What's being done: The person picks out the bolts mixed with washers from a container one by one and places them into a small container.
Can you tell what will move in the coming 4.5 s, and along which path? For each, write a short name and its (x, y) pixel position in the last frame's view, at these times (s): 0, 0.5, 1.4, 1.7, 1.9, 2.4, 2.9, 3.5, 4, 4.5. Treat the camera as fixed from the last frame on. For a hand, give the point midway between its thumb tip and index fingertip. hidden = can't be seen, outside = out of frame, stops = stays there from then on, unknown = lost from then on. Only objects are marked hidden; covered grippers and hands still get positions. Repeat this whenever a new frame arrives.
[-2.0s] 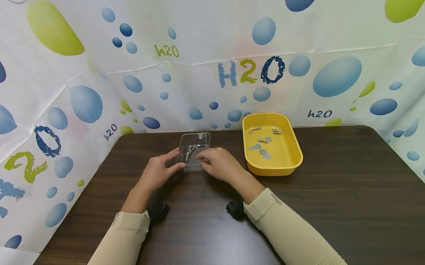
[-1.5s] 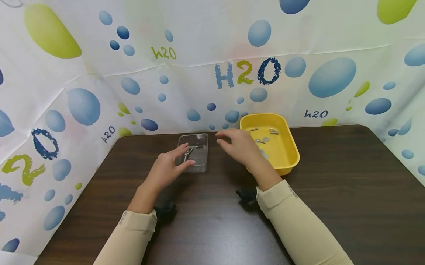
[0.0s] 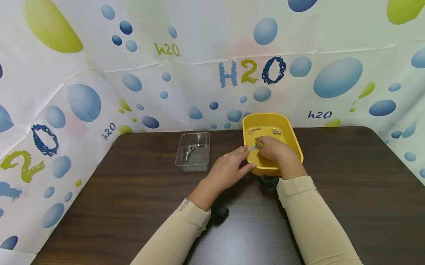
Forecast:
silver metal bolt: (260, 145) (258, 149) (253, 150) (253, 143) (253, 138) (242, 132) (212, 145) (203, 158) stops
left hand: (247, 159) (247, 158) (247, 159) (245, 157) (240, 156) (217, 152) (187, 152) (182, 153) unknown
right hand: (252, 147) (254, 151) (248, 149) (247, 145) (245, 141) (234, 130) (206, 144) (196, 159) stops

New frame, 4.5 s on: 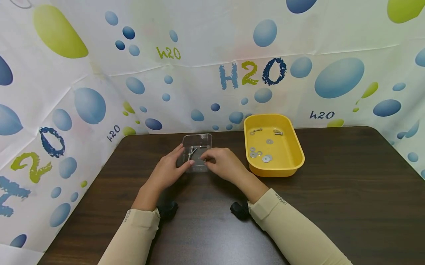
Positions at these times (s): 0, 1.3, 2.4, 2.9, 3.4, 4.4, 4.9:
silver metal bolt: (205, 160) (198, 146) stops
silver metal bolt: (279, 134) (279, 134) hidden (266, 139) (265, 143) (264, 153) (264, 142)
left hand: (184, 154) (196, 150) (247, 158) stops
right hand: (198, 161) (211, 146) (261, 135) (260, 144) (260, 149) (260, 156) (259, 146)

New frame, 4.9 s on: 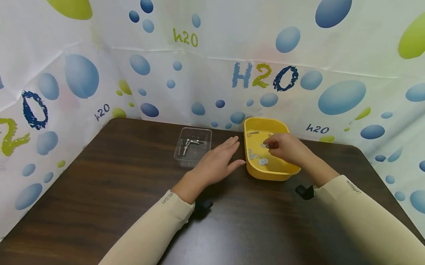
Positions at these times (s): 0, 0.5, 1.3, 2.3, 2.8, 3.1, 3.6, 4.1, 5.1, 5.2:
silver metal bolt: (267, 146) (252, 138) (210, 145) (196, 154) (198, 151) (196, 148) stops
left hand: (237, 152) (199, 146) (183, 145) stops
right hand: (261, 149) (245, 140) (205, 147) (191, 157) (192, 158) (192, 158) (199, 143) (240, 102) (249, 139) (250, 140)

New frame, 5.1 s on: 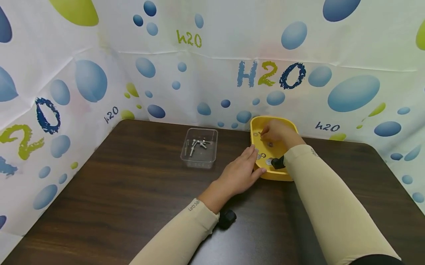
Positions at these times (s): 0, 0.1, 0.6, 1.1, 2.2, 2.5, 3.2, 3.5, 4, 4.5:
silver metal bolt: (262, 132) (262, 134) (264, 137) (266, 136) (225, 133) (216, 143) (205, 149) (204, 151) stops
right hand: (256, 139) (257, 140) (259, 140) (261, 136) (218, 134) (210, 142) (200, 151) (199, 154) stops

